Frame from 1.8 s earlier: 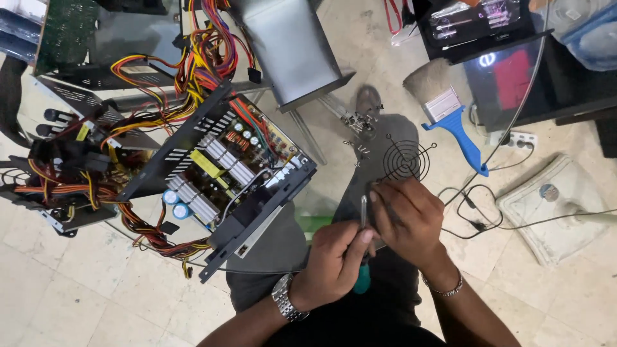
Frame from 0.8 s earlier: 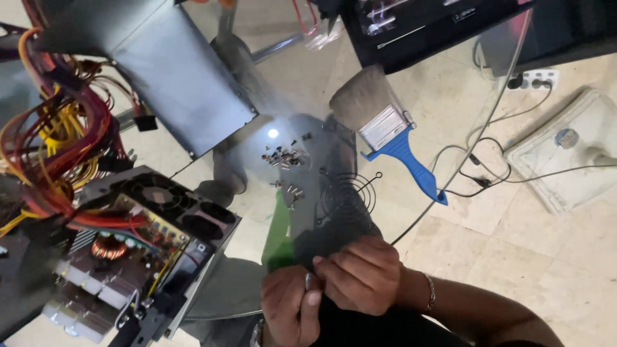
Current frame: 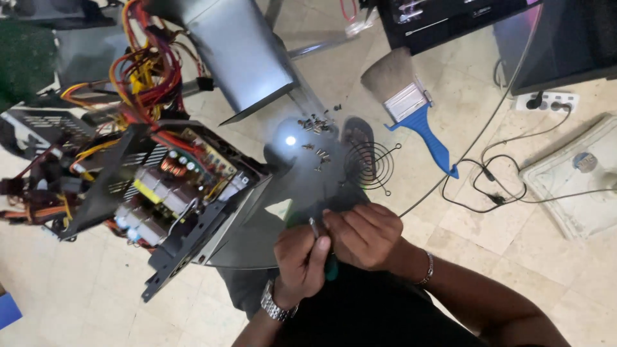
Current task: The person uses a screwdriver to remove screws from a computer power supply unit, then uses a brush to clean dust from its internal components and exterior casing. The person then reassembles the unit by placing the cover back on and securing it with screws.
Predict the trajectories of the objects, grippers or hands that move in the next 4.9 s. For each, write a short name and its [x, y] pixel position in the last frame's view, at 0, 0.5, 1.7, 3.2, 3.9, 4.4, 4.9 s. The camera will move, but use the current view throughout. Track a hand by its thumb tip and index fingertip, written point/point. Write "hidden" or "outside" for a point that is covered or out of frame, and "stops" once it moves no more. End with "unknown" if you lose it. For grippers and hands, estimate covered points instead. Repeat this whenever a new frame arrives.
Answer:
green-handled screwdriver: [322, 251] [304, 262] [446, 235] hidden [430, 259] [420, 302] [392, 267]
left hand: [324, 238]/[311, 261] [303, 255]/[298, 270] [327, 282]/[325, 252] [343, 232]/[331, 222] [352, 280]/[342, 267] [334, 279]/[333, 283] [293, 196]/[296, 176]
right hand: [329, 229]/[327, 211] [321, 220]/[324, 219] [461, 265]/[467, 249] [367, 114]/[369, 111] [465, 288]/[446, 267] [467, 343]/[445, 305] [431, 304]/[413, 272]

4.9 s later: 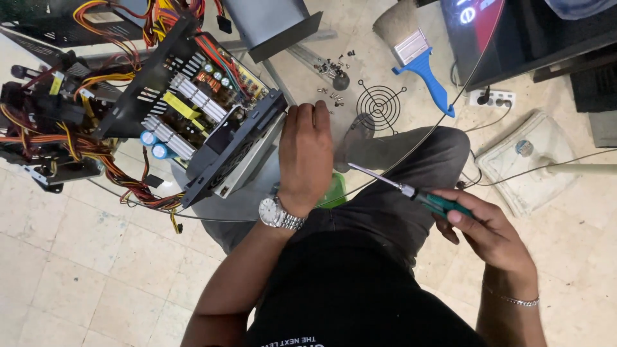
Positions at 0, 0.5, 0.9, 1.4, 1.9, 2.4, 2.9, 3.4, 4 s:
green-handled screwdriver: [411, 192] [436, 166] [372, 147] [366, 132] [343, 112] [369, 149] [355, 151] [353, 157] [352, 163]
open black power supply unit: [193, 111] [193, 111] [193, 111] [193, 111] [223, 121] [249, 150] [247, 150] [235, 152] [235, 152]
U-shaped metal cover: [273, 24] [273, 24] [273, 24] [273, 24] [273, 24] [273, 24] outside outside outside
silver power supply unit: [249, 159] [249, 159] [249, 159] [249, 159] [243, 114] [247, 137] [255, 169] stops
left hand: [318, 129]/[323, 105] [279, 225]/[267, 220] [212, 205]/[176, 188] [193, 231]/[120, 196] [228, 197]/[105, 141] [221, 242]/[124, 137] [224, 60]/[228, 16] outside outside
right hand: [451, 215]/[431, 194] [429, 214]/[412, 189] [348, 180]/[355, 177] [332, 149]/[344, 157] [311, 141]/[325, 133] [335, 169]/[344, 165] [324, 173]/[326, 169] [324, 176]/[330, 179] [326, 184]/[324, 181]

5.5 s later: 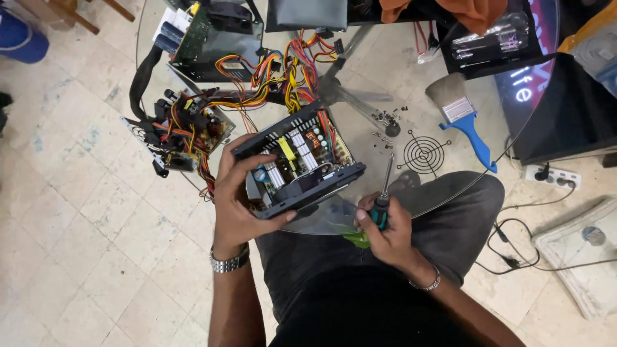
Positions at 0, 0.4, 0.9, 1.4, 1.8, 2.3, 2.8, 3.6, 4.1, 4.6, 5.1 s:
green-handled screwdriver: [384, 197] [381, 204] [373, 253] [420, 226] [442, 169] [448, 175] stops
open black power supply unit: [299, 162] [278, 151] stops
left hand: [299, 215]/[271, 157] [284, 202]/[246, 161] [351, 276]/[334, 247] [394, 208]/[397, 190] [404, 189]/[394, 159] [408, 190]/[396, 158] [407, 192]/[394, 161] [401, 196]/[392, 163] [405, 193]/[393, 163] [404, 193]/[391, 158] [410, 192]/[390, 160]
right hand: [363, 209]/[366, 209] [359, 216]/[364, 215] [365, 251]/[365, 247] [399, 232]/[400, 222] [423, 178]/[428, 163] [426, 179]/[429, 168] [427, 181]/[428, 170] [420, 185]/[428, 171] stops

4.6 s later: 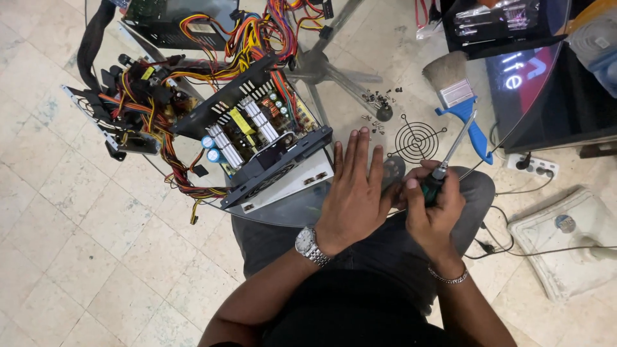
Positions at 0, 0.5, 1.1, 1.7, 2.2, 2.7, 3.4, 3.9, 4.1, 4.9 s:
green-handled screwdriver: [442, 170] [440, 169] [439, 169] [398, 90] [378, 88] [407, 99] [416, 94] [430, 201] [420, 211] [386, 270]
small screw: hidden hidden hidden hidden hidden [378, 126] [387, 114] [392, 219] [385, 231] [342, 225]
left hand: [394, 185]/[382, 146] [401, 184]/[381, 148] [391, 201]/[383, 168] [390, 207]/[375, 177] [390, 207]/[377, 177] [392, 206]/[378, 175] [392, 205]/[377, 176] [385, 230]/[389, 215] [380, 241]/[385, 232] [336, 222]/[345, 219]
right hand: [413, 177]/[423, 162] [414, 177]/[424, 161] [410, 177]/[418, 161] [378, 121]/[389, 103] [368, 117]/[374, 98] [385, 124]/[396, 113] [393, 115]/[404, 106] [392, 220]/[412, 205] [387, 234]/[402, 219] [384, 290]/[387, 259]

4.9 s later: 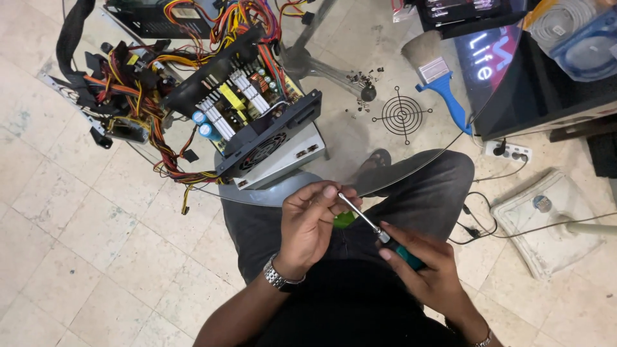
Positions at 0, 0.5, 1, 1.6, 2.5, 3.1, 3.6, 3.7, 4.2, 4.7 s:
green-handled screwdriver: [383, 235] [380, 238] [374, 234] [369, 242] [357, 244] [319, 237] [321, 226] [320, 226] [330, 220] [339, 226]
open black power supply unit: [244, 106] [244, 106] [244, 106] [244, 106] [244, 106] [247, 104] [248, 100] [248, 102] [255, 101] [261, 107]
small screw: [338, 193] [333, 194] [325, 194] [322, 194] [319, 186] [269, 180] [268, 166] [268, 166] [274, 171] hidden
left hand: [333, 190]/[341, 188] [329, 195]/[337, 192] [322, 195]/[331, 189] [319, 197]/[329, 190] [313, 212]/[314, 191] [235, 170]/[228, 171] [237, 152]/[227, 164] [240, 155]/[229, 165] [256, 167]/[245, 169] [256, 175]/[254, 172]
right hand: [382, 255]/[383, 224] [381, 257]/[381, 227] [372, 247]/[380, 231] [378, 257]/[369, 239] [371, 257]/[354, 243] [334, 260]/[320, 234] [337, 256]/[322, 216] [336, 255]/[321, 216] [336, 254]/[336, 220] [350, 257]/[356, 227]

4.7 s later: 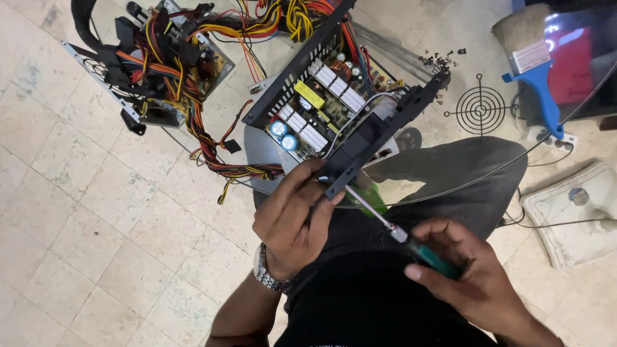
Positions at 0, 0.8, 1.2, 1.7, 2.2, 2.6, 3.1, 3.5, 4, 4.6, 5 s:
green-handled screwdriver: [398, 234] [396, 231] [395, 232] [399, 232] [397, 230] [399, 229] [403, 232] [523, 190] [521, 100] [507, 90] [536, 95]
open black power supply unit: [337, 106] [338, 104] [338, 103] [332, 105] [333, 103] [333, 103] [336, 104] [326, 110] [327, 129] [334, 133] [331, 126]
left hand: [331, 192]/[325, 185] [335, 192]/[327, 181] [340, 193]/[331, 179] [339, 193]/[325, 181] [339, 193]/[325, 184] [342, 193]/[326, 184] [348, 195]/[331, 196] [318, 202]/[307, 194] [296, 209]/[291, 204] [339, 105]/[315, 40] [310, 72]/[308, 60]
right hand: [410, 270]/[417, 238] [399, 260]/[408, 238] [394, 257]/[404, 240] [402, 265]/[406, 231] [396, 258]/[403, 228] [396, 253]/[403, 226] [411, 254]/[400, 242] [529, 219]/[541, 201] [530, 130]/[529, 108] [511, 127]/[516, 103] [520, 170]/[541, 156]

